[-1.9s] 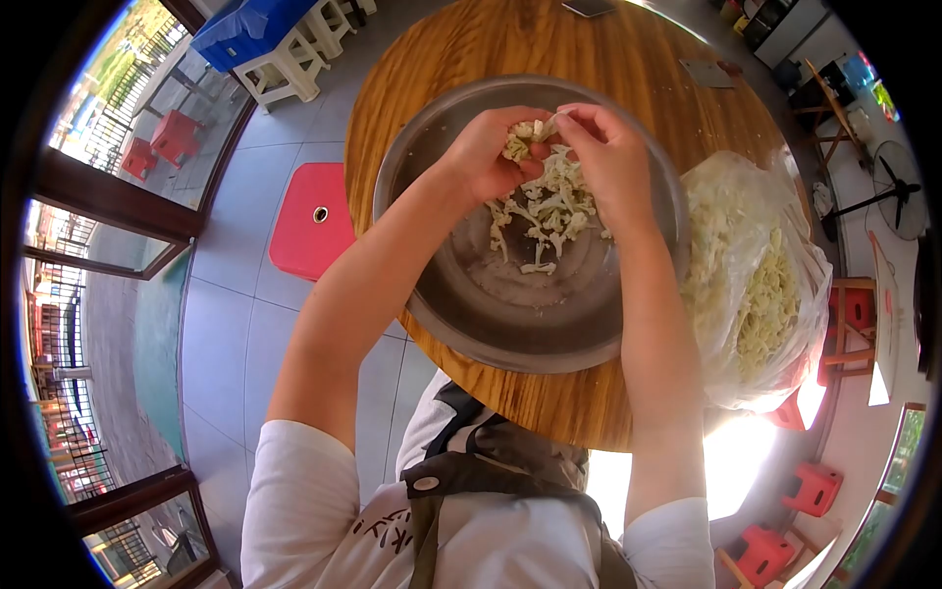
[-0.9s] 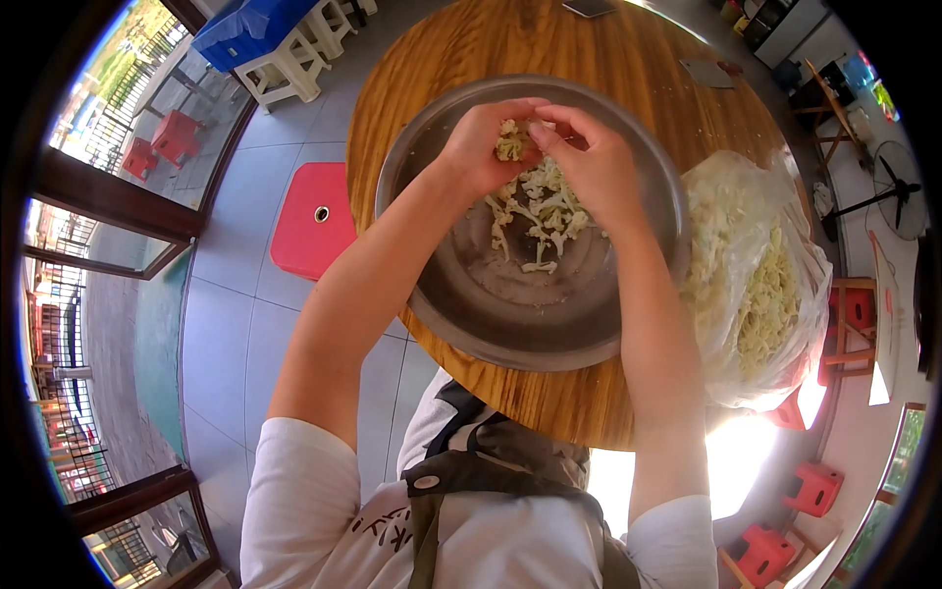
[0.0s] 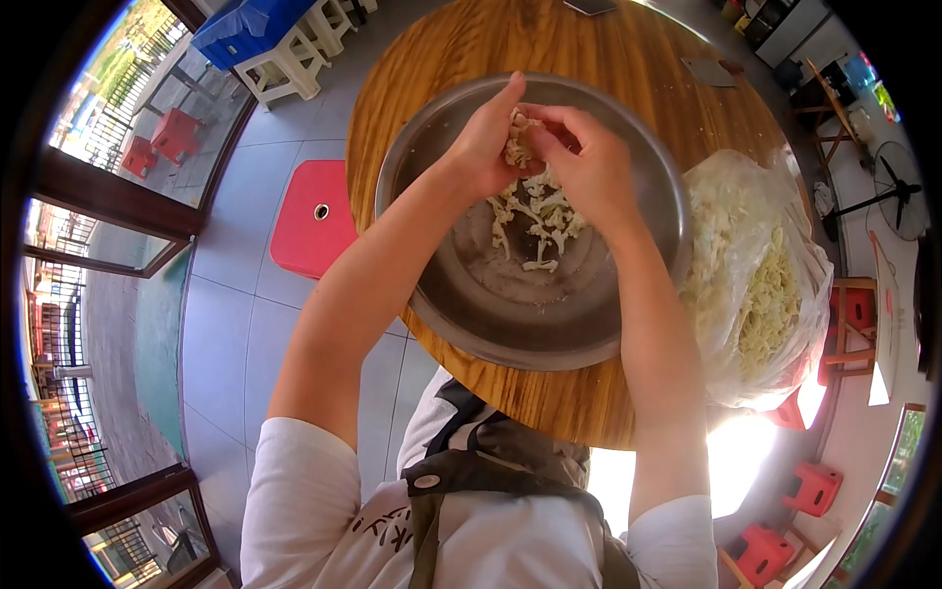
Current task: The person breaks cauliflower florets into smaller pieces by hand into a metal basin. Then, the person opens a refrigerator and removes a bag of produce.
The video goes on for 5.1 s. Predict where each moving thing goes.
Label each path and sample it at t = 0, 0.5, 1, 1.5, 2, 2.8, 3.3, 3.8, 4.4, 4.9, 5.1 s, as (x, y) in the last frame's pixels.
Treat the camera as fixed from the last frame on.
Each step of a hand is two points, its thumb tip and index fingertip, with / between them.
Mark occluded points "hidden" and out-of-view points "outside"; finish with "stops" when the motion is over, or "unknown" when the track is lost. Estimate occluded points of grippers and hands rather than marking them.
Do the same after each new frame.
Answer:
handful of cauliflower florets: (517, 144) (514, 133) (520, 119) (538, 127) (528, 121) (528, 140) (513, 113) (520, 134) (513, 130) (530, 111) (518, 94)
left hand: (521, 82)/(549, 113) (513, 95)/(531, 103) (516, 86)/(552, 96) (553, 106)/(550, 110) (536, 91)/(540, 104) (553, 90)/(551, 132) (523, 86)/(553, 81) (539, 92)/(568, 104) (507, 85)/(541, 108) (534, 104)/(548, 103) (534, 96)/(538, 93)
right hand: (536, 132)/(535, 117) (547, 121)/(554, 105) (530, 140)/(532, 115) (579, 101)/(569, 103) (578, 104)/(581, 106) (569, 108)/(562, 106) (574, 110)/(580, 110) (588, 105)/(580, 110) (525, 148)/(533, 111) (563, 121)/(569, 108) (574, 115)/(580, 107)

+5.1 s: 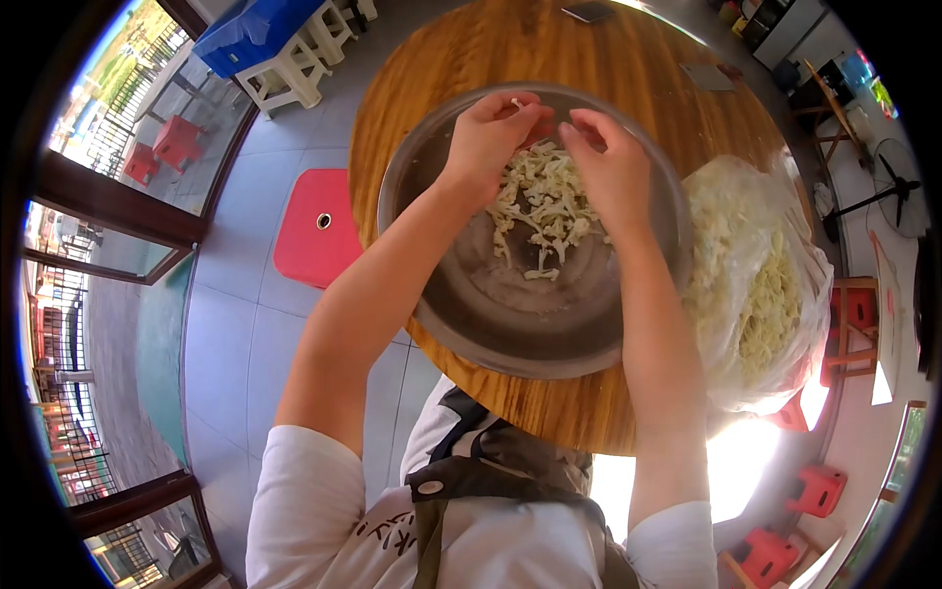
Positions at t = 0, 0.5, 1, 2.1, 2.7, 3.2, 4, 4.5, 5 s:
handful of cauliflower florets: hidden hidden hidden hidden (824, 265) (837, 211) (535, 103) (509, 115) (530, 126)
left hand: (533, 106)/(536, 103) (530, 94)/(541, 95) (774, 217)/(781, 176) (727, 311)/(741, 292) (820, 295)/(824, 260) (859, 179)/(849, 170) (532, 48)/(545, 66) (494, 65)/(509, 78) (534, 73)/(549, 87)
right hand: (573, 124)/(578, 116) (575, 125)/(579, 123) (511, 185)/(520, 166) (512, 221)/(521, 191) (518, 218)/(525, 195) (513, 207)/(524, 184) (589, 99)/(559, 108) (562, 89)/(548, 101) (576, 111)/(572, 114)

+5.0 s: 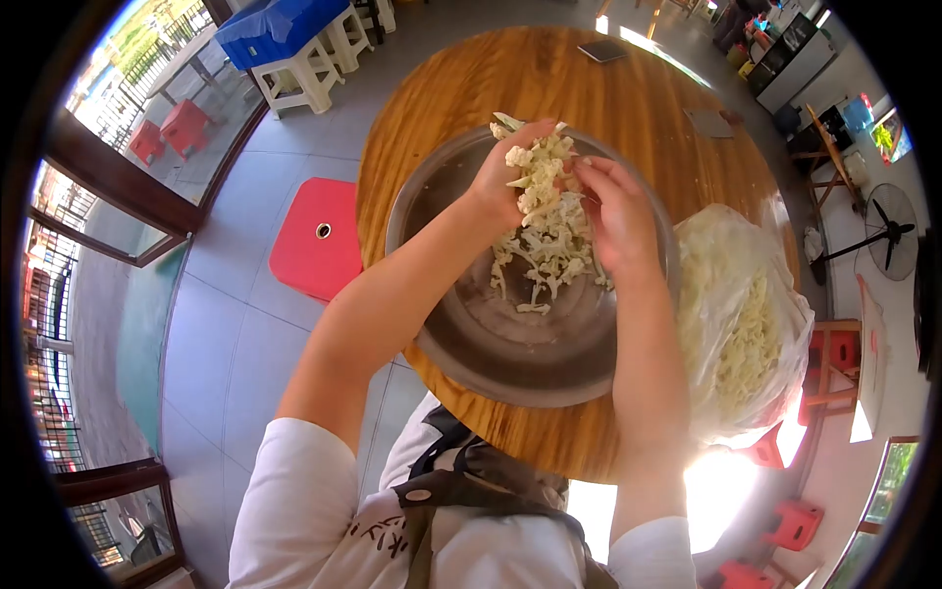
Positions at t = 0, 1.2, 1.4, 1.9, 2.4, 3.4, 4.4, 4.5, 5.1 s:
handful of cauliflower florets: (540, 172) (554, 194) (553, 201) (555, 199) (550, 195) (549, 207) (546, 178) stops
left hand: (550, 122)/(562, 137) (575, 150)/(586, 162) (572, 141)/(580, 164) (568, 150)/(576, 168) (563, 142)/(566, 164) (537, 129)/(574, 172) (553, 122)/(570, 142) (549, 120)/(567, 141) (560, 129)/(575, 150)
right hand: (584, 162)/(580, 164) (586, 160)/(585, 157) (594, 157)/(592, 163) (639, 155)/(620, 150) (657, 156)/(644, 160) (553, 172)/(557, 151) (626, 148)/(605, 144) (609, 149)/(588, 146) (632, 150)/(618, 147)

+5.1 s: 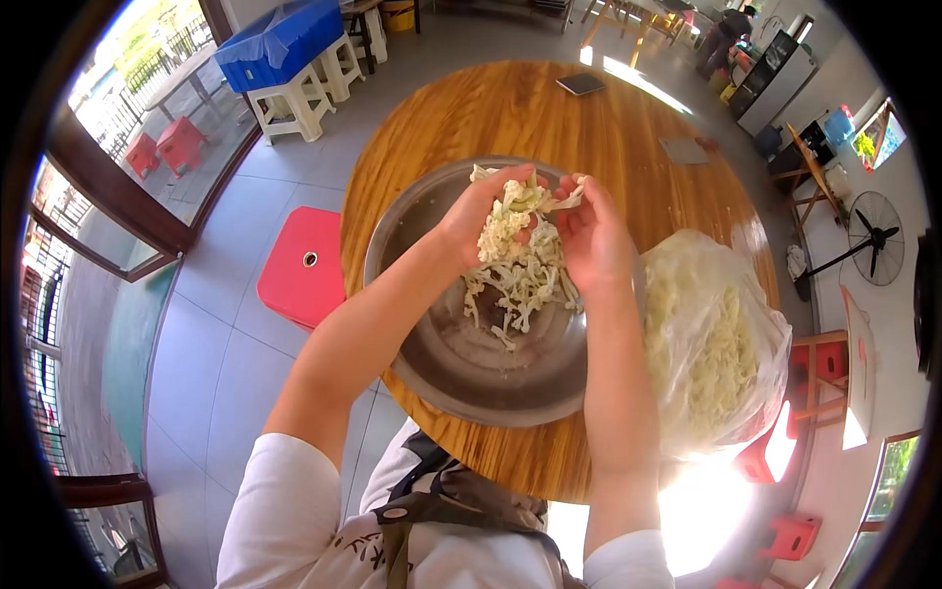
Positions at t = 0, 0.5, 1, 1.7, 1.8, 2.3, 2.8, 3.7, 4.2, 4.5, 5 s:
handful of cauliflower florets: (512, 215) (504, 215) (504, 226) (515, 253) (513, 263) (515, 253) (513, 268) (508, 217) (507, 223) (501, 218) (515, 231)
left hand: (526, 165)/(541, 185) (522, 167)/(536, 187) (533, 180)/(544, 195) (544, 236)/(537, 236) (553, 245)/(547, 243) (550, 234)/(541, 241) (550, 255)/(541, 250) (516, 170)/(520, 184) (511, 177)/(517, 192) (503, 178)/(512, 192) (522, 182)/(541, 206)
right hand: (594, 182)/(582, 180) (551, 185)/(539, 195) (556, 189)/(543, 185) (550, 188)/(544, 187) (531, 204)/(522, 204) (590, 182)/(588, 184) (536, 206)/(541, 209) (532, 228)/(542, 236) (548, 221)/(550, 217) (549, 197)/(549, 189) (530, 208)/(531, 203)

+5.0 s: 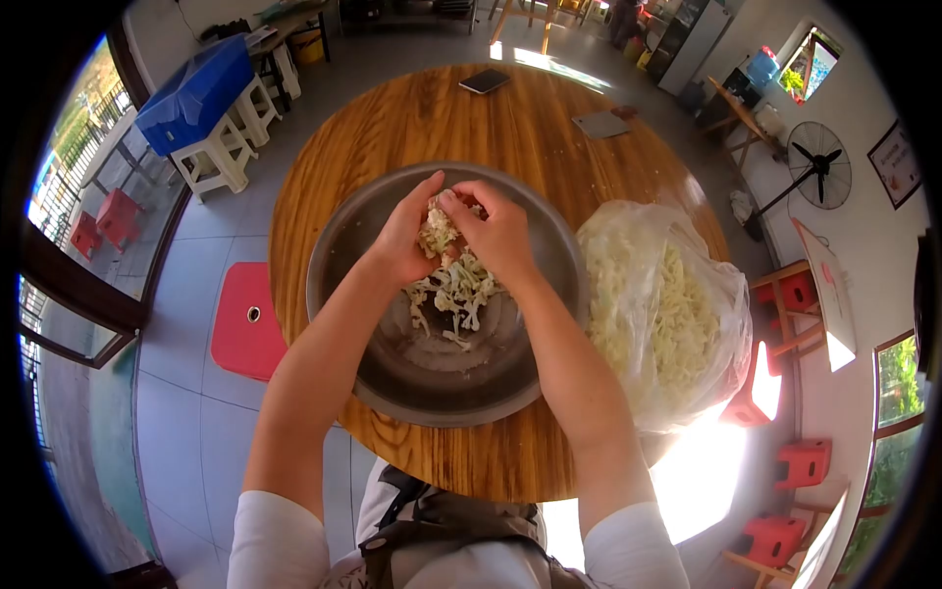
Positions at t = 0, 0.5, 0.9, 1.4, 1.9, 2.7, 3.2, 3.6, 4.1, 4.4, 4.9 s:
handful of cauliflower florets: (439, 228) (437, 213) (435, 206) (415, 200) (424, 207) (430, 216) (427, 212) (444, 222) (449, 211) (462, 230) (422, 207)
left hand: (437, 178)/(461, 197) (429, 170)/(446, 184) (432, 175)/(440, 177) (413, 169)/(427, 172) (425, 166)/(437, 179) (429, 159)/(454, 189) (429, 175)/(439, 182) (446, 186)/(453, 188) (466, 216)/(453, 199) (466, 211)/(462, 195) (417, 183)/(431, 186)
right hand: (448, 200)/(450, 196) (462, 186)/(462, 178) (487, 175)/(481, 169) (512, 165)/(493, 176) (446, 194)/(449, 181) (460, 184)/(457, 185) (472, 196)/(478, 213) (468, 188)/(469, 185) (452, 193)/(455, 195) (485, 179)/(480, 184) (449, 190)/(450, 177)

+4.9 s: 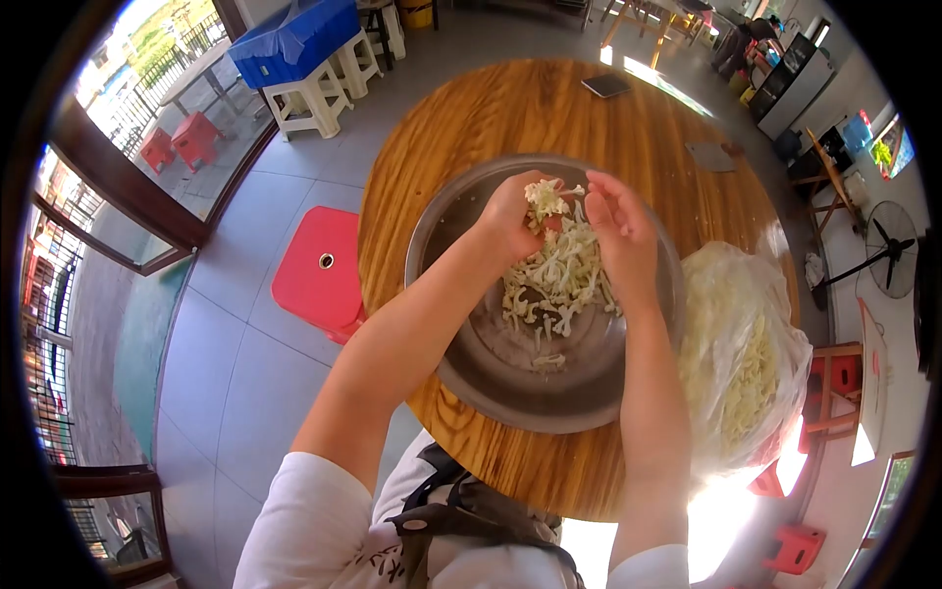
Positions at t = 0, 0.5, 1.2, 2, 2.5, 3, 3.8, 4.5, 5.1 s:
left hand: (547, 176)/(560, 183) (559, 161)/(577, 191) (542, 153)/(560, 179) (551, 154)/(570, 179) (556, 168)/(573, 175) (594, 245)/(573, 256) (578, 568)/(586, 550) outside (726, 553)/(717, 539)
right hand: (591, 196)/(589, 181) (574, 206)/(581, 196) (607, 190)/(607, 199) (627, 192)/(627, 189) (621, 194)/(612, 201) (685, 372)/(691, 369) (642, 505)/(653, 518) outside outside/(810, 582)

